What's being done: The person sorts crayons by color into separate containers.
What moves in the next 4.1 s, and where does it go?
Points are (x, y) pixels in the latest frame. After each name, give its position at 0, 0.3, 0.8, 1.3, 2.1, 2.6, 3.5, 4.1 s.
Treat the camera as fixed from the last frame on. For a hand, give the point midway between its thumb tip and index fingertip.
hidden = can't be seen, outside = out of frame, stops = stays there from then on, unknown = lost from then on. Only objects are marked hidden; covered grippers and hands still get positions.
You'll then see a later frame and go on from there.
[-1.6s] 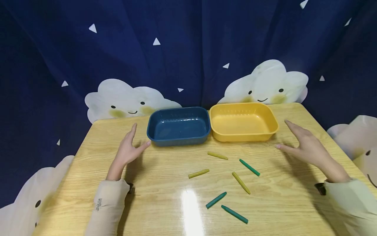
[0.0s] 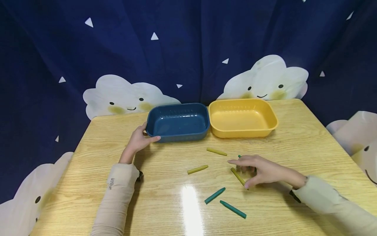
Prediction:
green crayon: (233, 209) (233, 209) (233, 209) (233, 209) (234, 207) (232, 198) (229, 180) (224, 159)
right hand: (238, 174) (234, 184) (232, 195) (231, 202) (234, 203) (232, 194) (231, 176) (227, 156)

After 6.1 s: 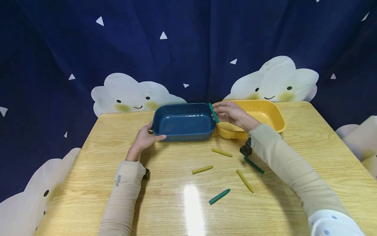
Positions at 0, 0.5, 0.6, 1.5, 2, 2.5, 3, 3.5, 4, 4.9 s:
green crayon: (214, 113) (206, 107) (205, 107) (196, 115) (197, 119) (198, 121) (196, 124) (189, 130) stops
right hand: (213, 108) (206, 103) (205, 103) (196, 113) (196, 117) (198, 118) (198, 120) (201, 117) (209, 124) (220, 162)

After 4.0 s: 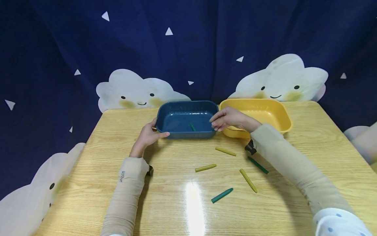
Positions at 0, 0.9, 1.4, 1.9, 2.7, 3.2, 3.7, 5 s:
green crayon: (222, 195) (222, 195) (222, 195) (222, 195) (221, 192) (219, 179) (218, 166) (208, 130)
right hand: (213, 123) (224, 161) (227, 180) (229, 188) (230, 188) (229, 176) (229, 164) (219, 127)

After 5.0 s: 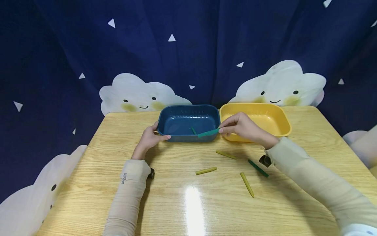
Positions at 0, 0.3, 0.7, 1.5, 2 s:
green crayon: (209, 133) (209, 119) (210, 110) (202, 96) hidden
right hand: (220, 130) (221, 116) (220, 107) (211, 91) unknown

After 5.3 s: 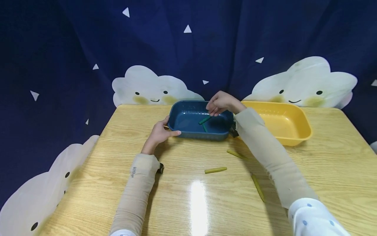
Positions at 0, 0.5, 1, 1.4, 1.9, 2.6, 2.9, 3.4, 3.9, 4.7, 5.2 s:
green crayon: (272, 172) (272, 172) (272, 172) (272, 172) (272, 172) (274, 174) (274, 173) (271, 166) (256, 143) (243, 119) (235, 111)
right hand: (209, 109) (217, 114) (230, 122) (242, 133) (258, 149) (267, 169) (267, 169) (270, 161) (261, 140) (251, 116) (243, 109)

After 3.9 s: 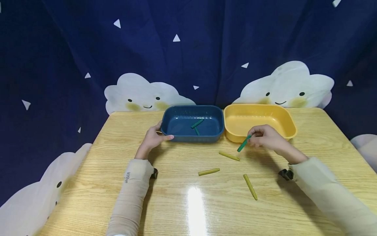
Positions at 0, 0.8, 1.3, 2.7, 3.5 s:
green crayon: (244, 143) (231, 120) (223, 113) (206, 94) (192, 90)
right hand: (250, 140) (238, 117) (231, 111) (213, 91) (199, 84)

